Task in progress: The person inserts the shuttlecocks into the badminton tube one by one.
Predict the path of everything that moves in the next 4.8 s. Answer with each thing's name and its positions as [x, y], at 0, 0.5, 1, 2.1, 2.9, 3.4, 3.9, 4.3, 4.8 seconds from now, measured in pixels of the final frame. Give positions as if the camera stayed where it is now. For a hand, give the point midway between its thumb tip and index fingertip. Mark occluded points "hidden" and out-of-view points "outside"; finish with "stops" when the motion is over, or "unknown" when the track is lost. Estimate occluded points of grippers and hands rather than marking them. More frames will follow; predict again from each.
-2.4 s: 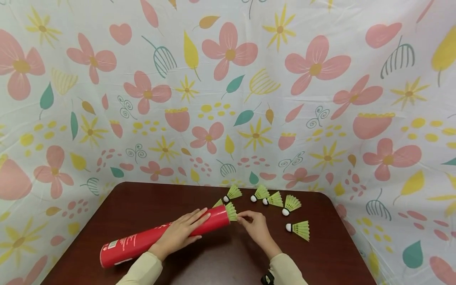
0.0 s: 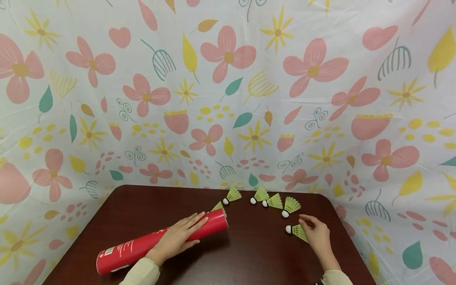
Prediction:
yellow shuttlecock: [297, 231] [297, 231] [299, 230] [293, 226] [279, 215] [268, 212] [260, 213] [251, 214] [241, 215]
right hand: [307, 218] [317, 225] [315, 233] [310, 231] [294, 220] [284, 217] [274, 217] [267, 218] [257, 219]

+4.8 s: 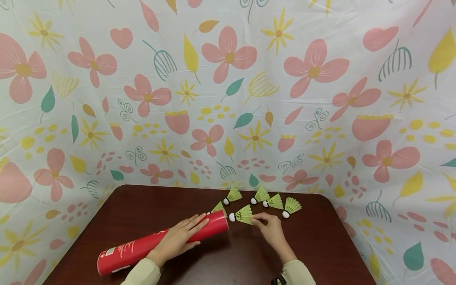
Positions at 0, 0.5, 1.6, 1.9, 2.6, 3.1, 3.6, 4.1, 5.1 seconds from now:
yellow shuttlecock: [242, 215] [236, 218] [231, 219] [230, 220] hidden hidden hidden hidden hidden
right hand: [258, 220] [250, 223] [242, 223] [238, 223] [234, 226] [232, 226] [236, 218] stops

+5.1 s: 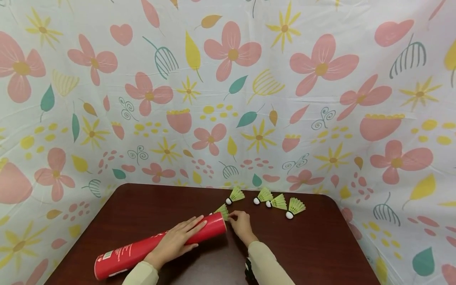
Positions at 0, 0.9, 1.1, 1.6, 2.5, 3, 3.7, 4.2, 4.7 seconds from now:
yellow shuttlecock: [222, 211] [228, 214] [230, 214] [234, 214] [230, 217] [229, 218] [228, 220] hidden hidden
right hand: [235, 217] [243, 217] [246, 217] [251, 218] [243, 225] [241, 224] [238, 225] [236, 226] [243, 224]

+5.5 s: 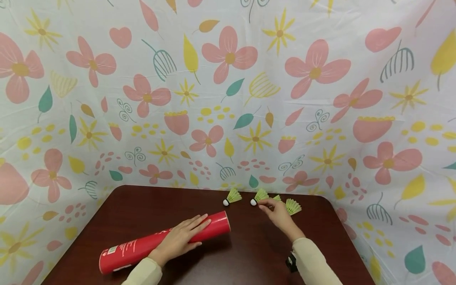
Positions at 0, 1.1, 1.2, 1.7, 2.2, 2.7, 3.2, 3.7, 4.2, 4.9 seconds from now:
yellow shuttlecock: [293, 207] [290, 209] [290, 209] [288, 213] [289, 213] [285, 208] [274, 204] [260, 206] [247, 211] [235, 218]
right hand: [265, 206] [303, 207] [303, 209] [304, 213] [305, 215] [301, 212] [290, 207] [276, 210] [264, 215] [249, 222]

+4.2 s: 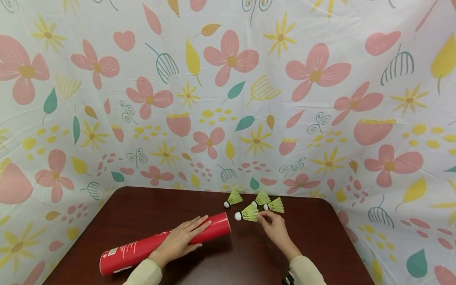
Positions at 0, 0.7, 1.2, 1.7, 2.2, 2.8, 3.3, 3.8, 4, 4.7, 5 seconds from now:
yellow shuttlecock: [248, 213] [236, 219] [233, 221] [233, 223] hidden hidden hidden hidden hidden hidden hidden
right hand: [264, 217] [249, 224] [245, 225] [241, 225] [239, 230] [242, 230] [256, 220] [274, 206] [281, 202] [293, 206] [290, 209]

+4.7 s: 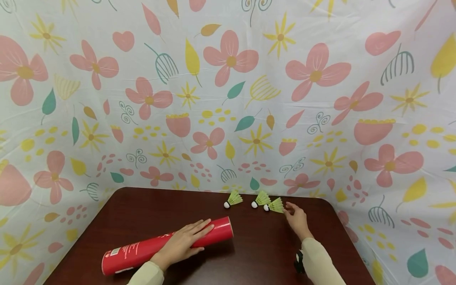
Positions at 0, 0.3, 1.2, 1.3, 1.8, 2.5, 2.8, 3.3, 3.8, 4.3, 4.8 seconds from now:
yellow shuttlecock: [275, 206] [275, 206] [274, 209] [273, 209] [271, 208] [258, 214] [251, 219] [242, 224] [237, 225] [235, 225] [233, 226]
right hand: [293, 206] [290, 209] [288, 212] [288, 212] [286, 211] [273, 217] [267, 221] [255, 226] [247, 228] [244, 229] [240, 229]

